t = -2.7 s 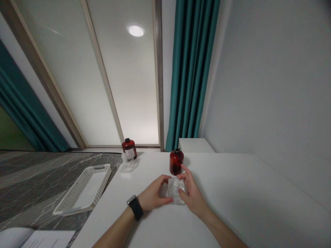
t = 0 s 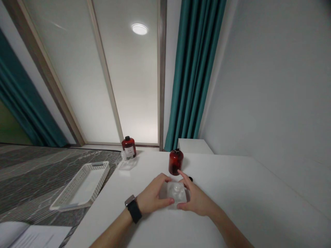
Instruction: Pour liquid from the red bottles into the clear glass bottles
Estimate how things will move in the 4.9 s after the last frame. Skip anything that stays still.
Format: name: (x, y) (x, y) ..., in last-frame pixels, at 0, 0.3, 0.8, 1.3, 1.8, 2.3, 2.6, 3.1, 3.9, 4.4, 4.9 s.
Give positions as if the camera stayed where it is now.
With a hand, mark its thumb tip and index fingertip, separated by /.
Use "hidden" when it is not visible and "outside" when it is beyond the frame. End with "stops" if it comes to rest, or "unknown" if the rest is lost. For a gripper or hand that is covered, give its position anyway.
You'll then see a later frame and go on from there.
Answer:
clear square pump bottle: (176, 195) (170, 195) (170, 197) (170, 197) (173, 193) (173, 194) (174, 193) (174, 195) (174, 193) (172, 190) (175, 188)
left hand: (174, 201)/(174, 184) (174, 192)/(170, 188) (178, 193)/(173, 190) (175, 193)/(173, 187) (169, 206)/(170, 184) (170, 205)/(171, 182) (171, 202)/(173, 181) (170, 203)/(173, 180) (172, 206)/(172, 182) (171, 206)/(170, 180) (170, 201)/(172, 181)
right hand: (178, 208)/(178, 171) (170, 208)/(175, 171) (171, 210)/(175, 171) (171, 208)/(175, 171) (177, 192)/(174, 176) (174, 190)/(170, 180) (175, 189)/(171, 179) (181, 191)/(174, 184) (180, 206)/(176, 175) (176, 202)/(176, 173) (176, 200)/(178, 173)

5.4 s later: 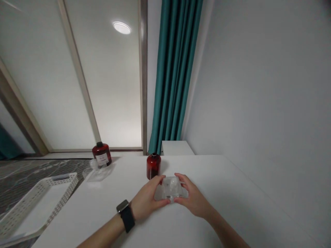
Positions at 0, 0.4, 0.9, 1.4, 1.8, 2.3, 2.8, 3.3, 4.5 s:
clear square pump bottle: (171, 188) (204, 176) (222, 162) (223, 163) (223, 156) stops
left hand: (168, 201)/(168, 178) (188, 195)/(193, 182) (200, 202)/(205, 196) (203, 202)/(205, 197) (200, 204)/(205, 197) (198, 205)/(202, 198) (199, 203)/(203, 197) (215, 166)/(212, 159) (221, 161)/(217, 153)
right hand: (176, 200)/(175, 176) (204, 182)/(207, 169) (218, 165)/(226, 162) (221, 169)/(228, 162) (221, 161)/(228, 155) (222, 157)/(229, 152) (224, 160)/(231, 154) (229, 172)/(224, 167) (231, 170)/(232, 164)

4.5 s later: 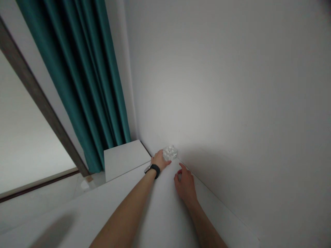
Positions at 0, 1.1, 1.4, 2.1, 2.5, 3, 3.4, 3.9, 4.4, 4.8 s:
left hand: (170, 161)/(165, 152) (146, 212)/(144, 206) outside/(116, 238) unknown
right hand: (177, 175)/(179, 165) (177, 178)/(173, 174) (162, 185)/(159, 179) outside outside outside outside unknown

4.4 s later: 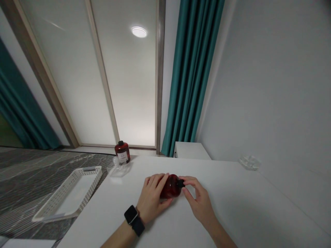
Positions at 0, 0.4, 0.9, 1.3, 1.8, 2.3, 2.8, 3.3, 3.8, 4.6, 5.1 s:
red bottle with white label: (170, 186) (170, 187) (169, 186) (168, 184) (170, 186) (170, 188) (170, 188) (171, 191) (166, 187) (170, 193) (172, 194)
black screw cap: (181, 183) (182, 185) (181, 185) (179, 182) (182, 185) (182, 189) (182, 189) (183, 190) (166, 166) (168, 169) (174, 171)
left hand: (168, 195)/(170, 174) (167, 195)/(171, 175) (165, 196)/(170, 175) (165, 193)/(169, 172) (169, 196)/(173, 176) (168, 196)/(173, 177) (170, 197)/(173, 178) (171, 200)/(174, 179) (169, 187)/(163, 171) (169, 189)/(165, 180) (170, 190)/(168, 183)
right hand: (184, 188)/(182, 186) (182, 188)/(179, 181) (183, 189)/(179, 182) (182, 189)/(184, 189) (186, 189)/(181, 180) (185, 193)/(180, 186) (183, 191)/(180, 186) (183, 192)/(180, 188) (186, 186)/(185, 175) (173, 197)/(176, 181) (172, 198)/(175, 180)

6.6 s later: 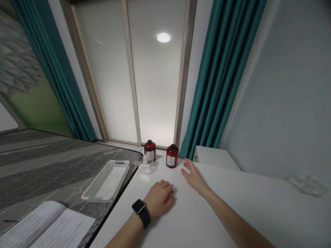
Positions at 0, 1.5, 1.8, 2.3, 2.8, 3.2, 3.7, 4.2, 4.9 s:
clear square pump bottle: (147, 167) (171, 198) (167, 196) (167, 196) (168, 195) (195, 199) (214, 202) stops
red bottle with white label: (150, 152) (150, 152) (150, 152) (149, 153) (149, 166) (172, 183) (194, 194) (197, 192) (197, 192)
left hand: (173, 199)/(173, 196) (164, 209)/(168, 188) (146, 163)/(145, 158) (152, 155)/(149, 146) (151, 170)/(149, 158) (174, 192)/(174, 173) (197, 202)/(193, 178) (174, 165)/(167, 154) (163, 170)/(164, 160)
right hand: (183, 169)/(183, 160) (176, 208)/(173, 183) (174, 206)/(170, 184) (174, 205)/(170, 184) (174, 204)/(171, 183) (202, 208)/(197, 185) (220, 212)/(215, 189) (235, 188)/(221, 179) (173, 165)/(172, 158)

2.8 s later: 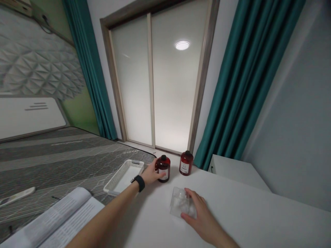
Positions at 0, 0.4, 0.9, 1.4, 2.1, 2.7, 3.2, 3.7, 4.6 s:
red bottle with white label: (186, 164) (186, 164) (186, 164) (187, 163) (186, 164) (168, 157) (165, 154) stops
black screw cap: (188, 153) (188, 153) (188, 153) (188, 153) (187, 154) (169, 147) (165, 144) stops
clear square pump bottle: (180, 203) (210, 214) (234, 223) stops
red bottle with white label: (163, 169) (185, 191) (209, 208) (212, 207) (212, 207) (212, 207) (212, 207) (212, 207) (210, 208)
left hand: (165, 174)/(163, 162) (187, 201)/(188, 181) (213, 218)/(209, 190) (188, 172)/(181, 160) (176, 176)/(178, 166) (165, 167)/(165, 157) (163, 164)/(164, 156) unknown
right hand: (186, 214)/(185, 191) (218, 226)/(213, 199) (241, 236)/(234, 208) (262, 212)/(243, 198) (186, 172)/(186, 164) (172, 164)/(171, 159) (171, 161)/(168, 160) (178, 167)/(174, 163) (225, 184)/(216, 180)

